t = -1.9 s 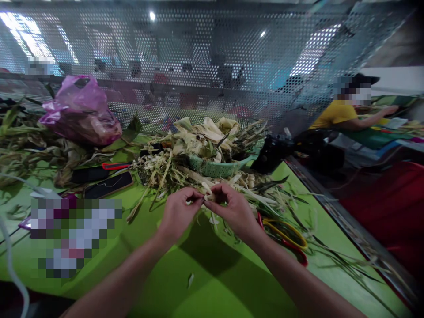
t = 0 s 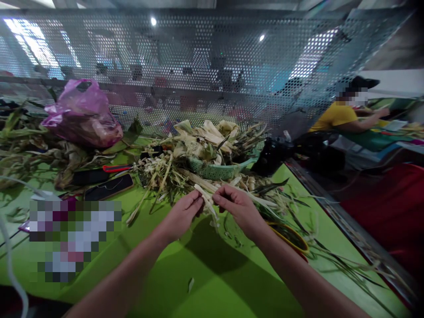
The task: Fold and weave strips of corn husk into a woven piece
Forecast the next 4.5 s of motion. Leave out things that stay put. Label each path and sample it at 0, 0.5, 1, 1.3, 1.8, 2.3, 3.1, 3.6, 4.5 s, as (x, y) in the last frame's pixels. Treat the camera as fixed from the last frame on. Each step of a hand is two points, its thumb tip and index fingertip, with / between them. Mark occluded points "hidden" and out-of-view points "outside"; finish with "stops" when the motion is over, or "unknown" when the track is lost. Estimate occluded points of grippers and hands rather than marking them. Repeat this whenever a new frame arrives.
pale woven corn husk strips: (207, 200) (208, 199) (206, 199) (204, 198) (205, 200) (212, 205) (210, 208) (206, 197) (202, 199)
left hand: (206, 199)/(211, 204) (204, 197)/(210, 200) (205, 197)/(204, 206) (201, 193)/(201, 202) (204, 196)/(206, 205) (215, 211)/(217, 219) (221, 222)/(220, 230) (201, 193)/(207, 196) (202, 193)/(202, 197)
right hand: (214, 195)/(217, 202) (220, 188)/(221, 193) (208, 203)/(213, 209) (210, 202)/(216, 209) (210, 200)/(208, 202) (215, 195)/(217, 198) (210, 203)/(211, 206) (213, 196)/(215, 195) (211, 198)/(215, 202)

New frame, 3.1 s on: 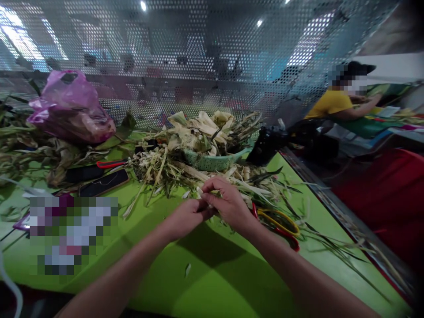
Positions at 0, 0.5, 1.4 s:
pale woven corn husk strips: (205, 198) (200, 187) (197, 189)
left hand: (216, 210)/(215, 218) (195, 183)/(202, 186) (196, 183)/(196, 188)
right hand: (204, 192)/(205, 196) (207, 186)/(209, 185) (205, 188)/(209, 192)

